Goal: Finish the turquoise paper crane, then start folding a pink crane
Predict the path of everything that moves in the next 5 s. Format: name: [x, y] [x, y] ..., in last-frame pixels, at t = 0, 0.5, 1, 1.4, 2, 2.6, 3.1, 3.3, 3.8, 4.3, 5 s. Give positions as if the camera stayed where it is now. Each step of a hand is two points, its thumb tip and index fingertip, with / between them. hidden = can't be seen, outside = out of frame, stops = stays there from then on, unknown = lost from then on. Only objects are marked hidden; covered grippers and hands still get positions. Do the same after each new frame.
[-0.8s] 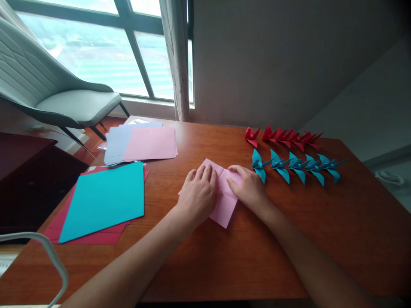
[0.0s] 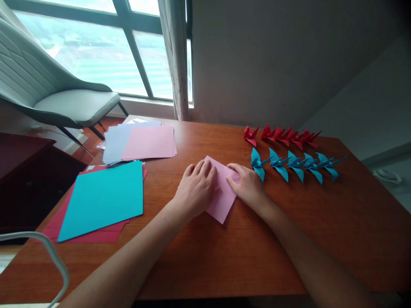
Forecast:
creased pink origami paper square: [213, 187] [213, 184] [214, 187] [213, 191] [215, 195] stops
left hand: [219, 186]/[215, 168] [211, 178]/[213, 166] [213, 183]/[209, 163] [214, 188]/[206, 165] [215, 193]/[205, 164] [212, 191]/[206, 166] [213, 191]/[206, 165] [213, 192]/[205, 165] [213, 192]/[205, 166] [211, 189]/[205, 167] [210, 189]/[204, 167]
right hand: [228, 176]/[226, 167] [228, 174]/[226, 167] [229, 176]/[229, 166] [229, 177]/[230, 174] [233, 183]/[236, 180] [233, 183]/[231, 179] [232, 185]/[234, 182] [233, 184]/[229, 184] [233, 192]/[222, 180] stops

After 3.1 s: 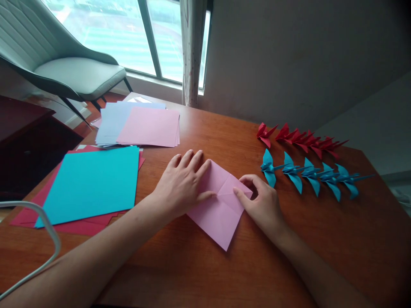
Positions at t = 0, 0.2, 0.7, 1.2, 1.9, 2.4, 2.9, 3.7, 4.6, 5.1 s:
left hand: [214, 192]/[210, 161] [215, 193]/[209, 161] [215, 193]/[209, 162] [213, 189]/[208, 163] [212, 189]/[208, 163] [212, 190]/[208, 163] [213, 188]/[209, 162] [212, 189]/[208, 163] [212, 187]/[209, 163] [209, 202]/[215, 191]
right hand: [237, 188]/[240, 185] [238, 188]/[234, 187] [237, 196]/[227, 181] [237, 193]/[229, 181] [237, 194]/[229, 181] [237, 199]/[223, 183] [233, 204]/[218, 191] [230, 205]/[216, 195] stops

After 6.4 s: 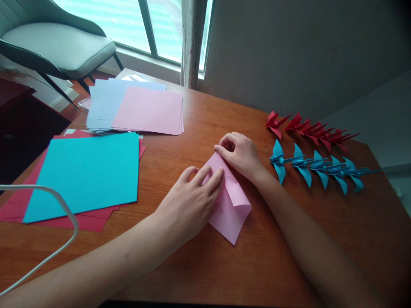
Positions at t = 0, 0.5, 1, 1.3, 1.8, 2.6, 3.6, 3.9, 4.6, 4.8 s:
right hand: [216, 146]/[221, 150] [219, 145]/[223, 149] [228, 169]/[229, 168] [228, 173]/[229, 168] [228, 174]/[229, 169] [231, 172]/[229, 169] [219, 149]/[224, 152] [217, 144]/[223, 148] [230, 171]/[239, 171] [227, 164]/[237, 166]

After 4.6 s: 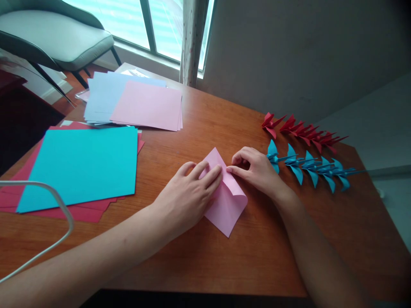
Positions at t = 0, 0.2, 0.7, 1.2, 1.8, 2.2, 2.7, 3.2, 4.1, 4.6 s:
right hand: [227, 168]/[235, 167] [223, 161]/[233, 163] [214, 141]/[222, 145] [226, 166]/[234, 162] [228, 170]/[238, 164] [229, 170]/[237, 164] [226, 166]/[237, 164] [228, 173]/[235, 165] stops

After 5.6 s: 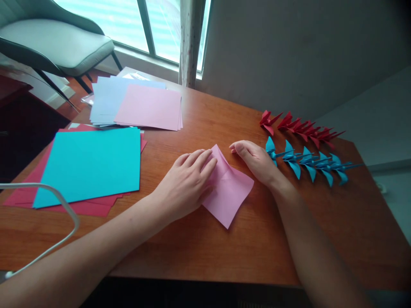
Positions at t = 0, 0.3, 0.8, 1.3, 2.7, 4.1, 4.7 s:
left hand: [212, 182]/[218, 160] [213, 179]/[215, 160] [209, 179]/[214, 160] [213, 162]/[209, 146] [210, 177]/[219, 161] [209, 194]/[221, 174] [202, 175]/[208, 156]
right hand: [235, 145]/[231, 153] [239, 168]/[236, 157] [223, 172]/[216, 165] [218, 177]/[217, 163] [222, 173]/[222, 160] [225, 173]/[219, 159] [225, 175]/[217, 165]

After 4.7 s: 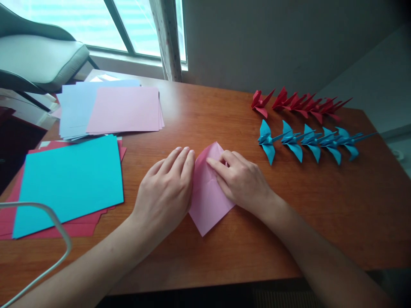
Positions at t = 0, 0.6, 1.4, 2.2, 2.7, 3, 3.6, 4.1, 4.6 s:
left hand: [189, 177]/[194, 154] [194, 184]/[206, 159] [199, 193]/[211, 169] [202, 194]/[213, 174] [201, 195]/[214, 171] [190, 169]/[194, 155] [193, 182]/[206, 160] [196, 189]/[211, 166] [205, 190]/[216, 167]
right hand: [217, 172]/[207, 162] [216, 171]/[208, 159] [216, 170]/[208, 156] [216, 170]/[215, 166] [217, 170]/[216, 167] [218, 171]/[212, 162] [219, 169]/[212, 163] [223, 166]/[214, 150] [221, 166]/[211, 149]

